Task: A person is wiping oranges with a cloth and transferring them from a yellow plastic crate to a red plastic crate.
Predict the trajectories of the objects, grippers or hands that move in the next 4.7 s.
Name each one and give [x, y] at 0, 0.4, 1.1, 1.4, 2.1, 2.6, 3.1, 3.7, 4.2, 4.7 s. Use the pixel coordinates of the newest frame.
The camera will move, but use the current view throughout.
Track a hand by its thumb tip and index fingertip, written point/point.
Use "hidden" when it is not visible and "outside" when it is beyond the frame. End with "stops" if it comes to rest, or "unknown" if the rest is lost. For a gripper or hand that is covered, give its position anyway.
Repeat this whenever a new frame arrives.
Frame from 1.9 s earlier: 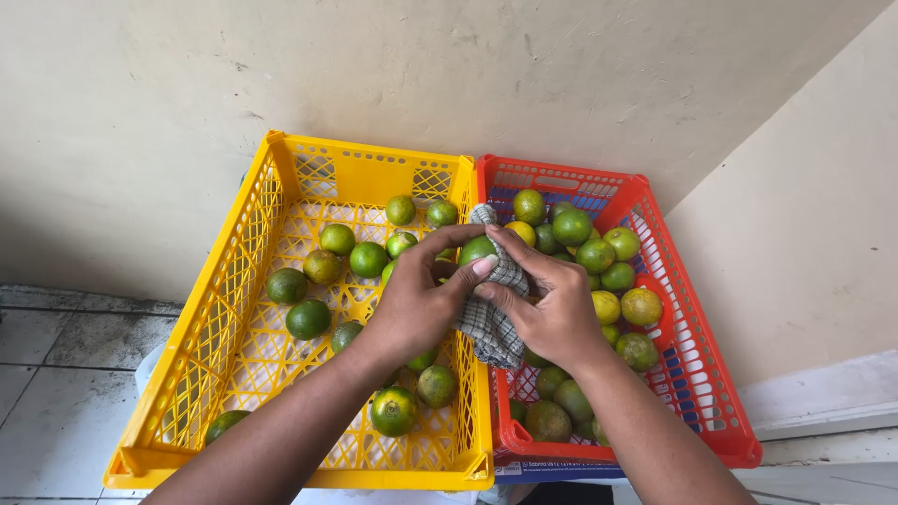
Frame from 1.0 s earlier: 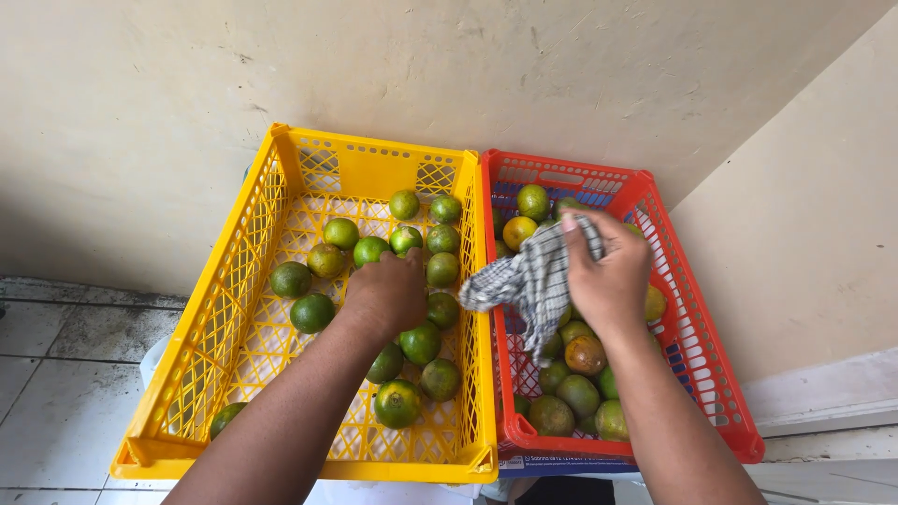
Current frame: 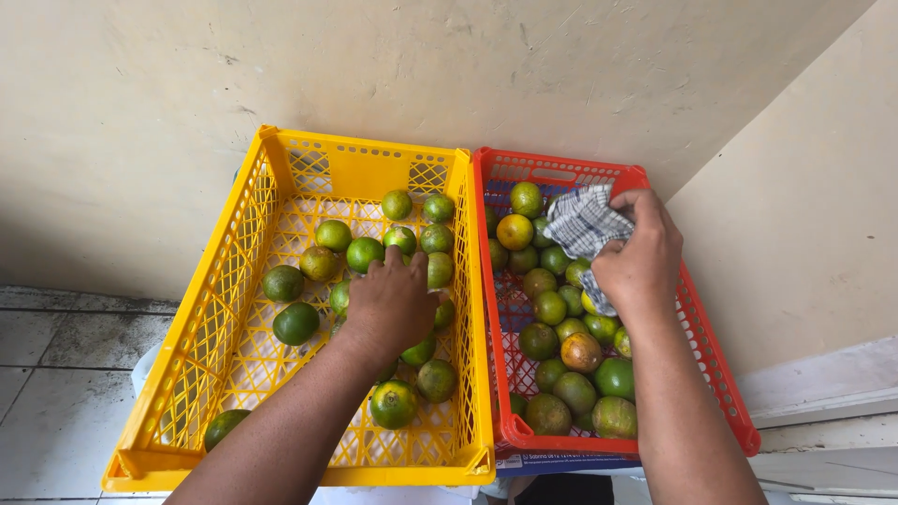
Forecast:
checkered cloth: [586, 229] [554, 275] [538, 288] [520, 288] [525, 253] [484, 269] [475, 275] [484, 289] stops
yellow-green orange: [549, 307] [540, 292] [522, 260] [492, 265] [482, 260] [468, 244] [464, 239] [468, 242] [475, 242] [480, 249]
left hand: [445, 298]/[416, 265] [449, 308]/[423, 275] [508, 292]/[486, 246] [505, 282]/[486, 246] [490, 274]/[471, 237] [480, 261]/[476, 219] [469, 249]/[464, 221] [462, 248]/[464, 228] [472, 255]/[476, 236] [477, 258]/[486, 239]
right hand: [623, 240]/[621, 204] [536, 309]/[557, 280] [529, 255]/[535, 242] [507, 265]/[515, 257] [532, 250]/[526, 228] [496, 275]/[493, 236] [482, 269]/[475, 230] [477, 276]/[484, 220] stops

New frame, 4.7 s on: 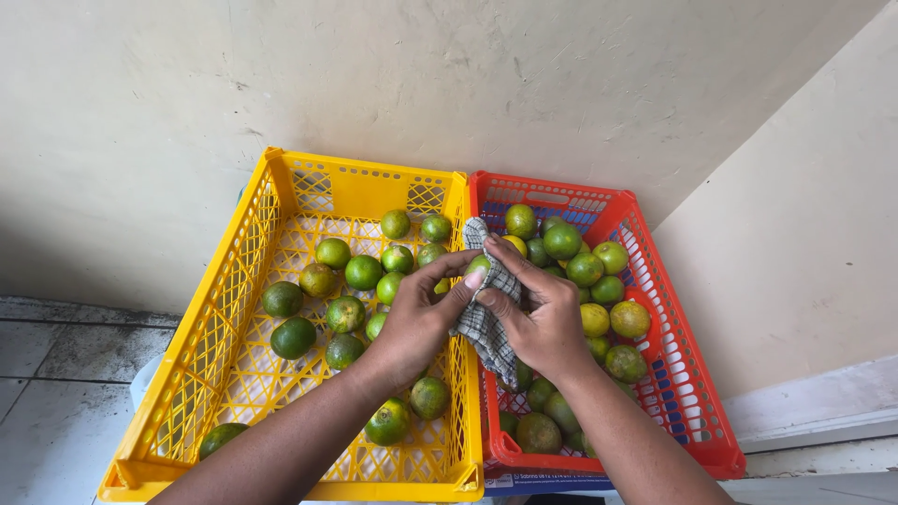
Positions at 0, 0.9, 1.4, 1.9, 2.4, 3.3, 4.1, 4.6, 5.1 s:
left hand: [477, 277]/[486, 258] [467, 270]/[476, 258] [470, 270]/[479, 259] [480, 280]/[478, 249] [475, 284]/[481, 262] [481, 278]/[482, 245] [467, 264]/[478, 249] [471, 269]/[479, 252] [456, 259]/[467, 249]
right hand: [481, 295]/[490, 244] [480, 293]/[490, 244] [477, 298]/[486, 249] [499, 268]/[494, 230] [505, 272]/[500, 230] [492, 281]/[489, 238] [490, 282]/[494, 239] [492, 282]/[491, 248] [481, 289]/[490, 234]

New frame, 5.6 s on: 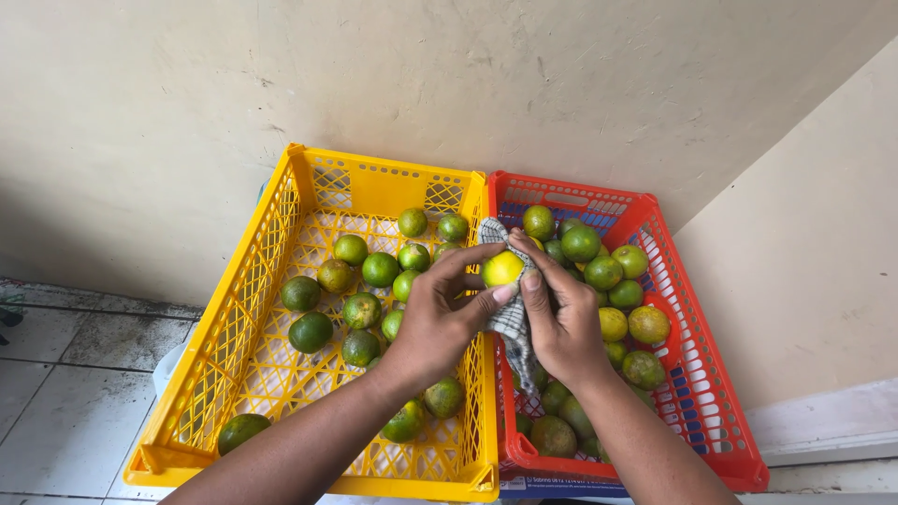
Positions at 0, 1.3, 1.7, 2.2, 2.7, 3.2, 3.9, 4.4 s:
left hand: [506, 291]/[503, 252] [488, 273]/[476, 244] [499, 283]/[501, 248] [490, 281]/[506, 252] [497, 280]/[501, 255] [495, 283]/[511, 251] [490, 268]/[494, 246] [494, 274]/[497, 249]
right hand: [523, 275]/[516, 241] [506, 288]/[511, 243] [504, 290]/[515, 241] [511, 290]/[517, 240] [512, 279]/[512, 240] [516, 281]/[517, 242] [518, 284]/[535, 242] [524, 275]/[526, 247]

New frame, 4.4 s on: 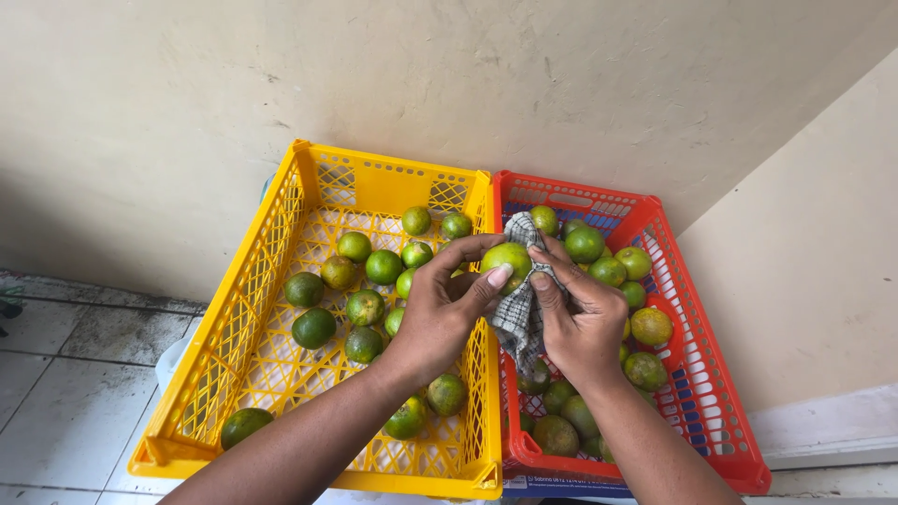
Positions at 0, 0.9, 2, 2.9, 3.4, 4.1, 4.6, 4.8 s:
left hand: [503, 272]/[505, 247] [512, 285]/[509, 250] [498, 269]/[514, 247] [504, 273]/[502, 259] [506, 274]/[515, 257] [489, 257]/[511, 253] [484, 255]/[500, 255] [473, 251]/[504, 267]
right hand: [532, 274]/[535, 246] [529, 282]/[528, 251] [517, 301]/[529, 245] [514, 290]/[526, 247] [504, 300]/[516, 252] [497, 309]/[514, 251] stops

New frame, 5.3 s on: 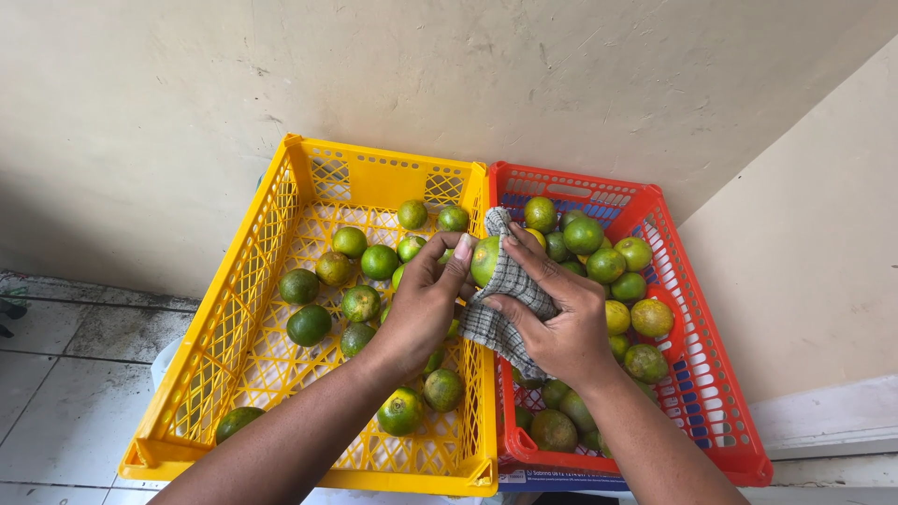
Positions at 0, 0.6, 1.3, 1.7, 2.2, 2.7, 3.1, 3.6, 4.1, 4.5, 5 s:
checkered cloth: [504, 297] [500, 300] [508, 301] [515, 303] [509, 303] [508, 306] [576, 283] [544, 379] [553, 372] [558, 280] [524, 287]
yellow-green orange: [488, 261] [488, 264] [497, 259] [504, 269] [492, 256] [444, 292] [433, 306] hidden hidden hidden hidden
large green orange: [529, 372] [529, 372] [529, 372] [529, 372] [529, 372] [529, 372] [529, 372] [532, 328] [535, 286] [537, 252] [499, 261]
left hand: [465, 246]/[483, 253] [465, 245]/[484, 261] [491, 271]/[500, 242] [501, 291]/[501, 252] [491, 270]/[491, 232] [434, 308]/[446, 276] [417, 323]/[426, 296] [467, 309]/[443, 273] [476, 308]/[452, 272] [506, 283]/[500, 262] [508, 280]/[491, 241]
right hand: [490, 301]/[506, 242] [489, 302]/[511, 240] [522, 268]/[518, 234] [528, 267]/[517, 237] [513, 272]/[512, 236] [515, 272]/[510, 248] [601, 235]/[604, 212] [511, 347]/[503, 332] [531, 377]/[523, 340] [541, 274]/[553, 231] [525, 277]/[518, 237]

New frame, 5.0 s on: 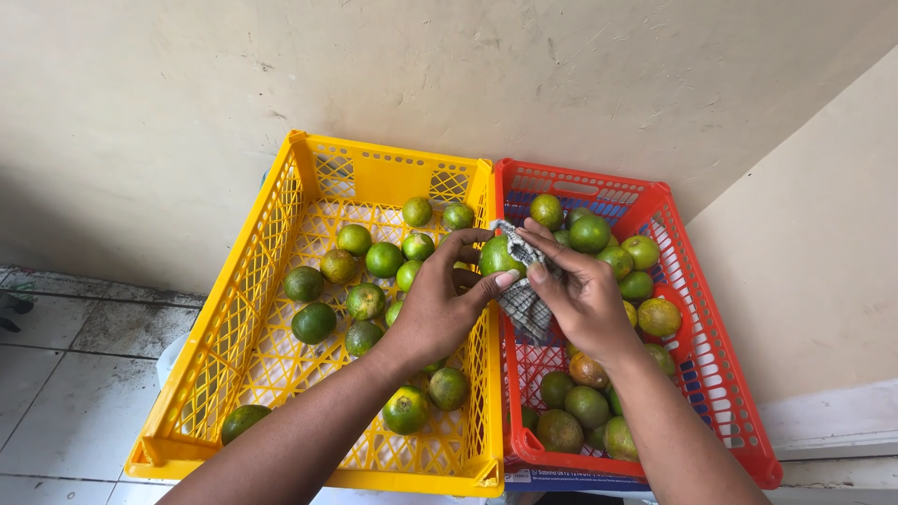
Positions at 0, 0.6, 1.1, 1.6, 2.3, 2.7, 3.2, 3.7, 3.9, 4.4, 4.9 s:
checkered cloth: [528, 285] [524, 292] [553, 295] [527, 272] [549, 298] [562, 277] [536, 301] [503, 282] [508, 283] [504, 269] [501, 278]
large green orange: [502, 258] [498, 256] [494, 250] [498, 263] [507, 270] [509, 272] [504, 271] [490, 258] [498, 261] [484, 253] [482, 254]
left hand: [511, 277]/[494, 238] [506, 275]/[486, 238] [502, 270]/[478, 232] [508, 281]/[487, 244] [515, 292]/[496, 250] [517, 292]/[500, 251] [511, 282]/[496, 250] [495, 268]/[492, 263] [505, 282]/[494, 242] [486, 262]/[481, 235] [480, 263]/[477, 230]
right hand: [528, 274]/[521, 235] [526, 282]/[522, 236] [562, 244]/[561, 252] [543, 276]/[542, 235] [558, 269]/[549, 251] [595, 261]/[590, 246] [570, 282]/[550, 252] [508, 287]/[512, 236] [517, 278]/[513, 237] [502, 293]/[498, 254] [508, 278]/[508, 238]

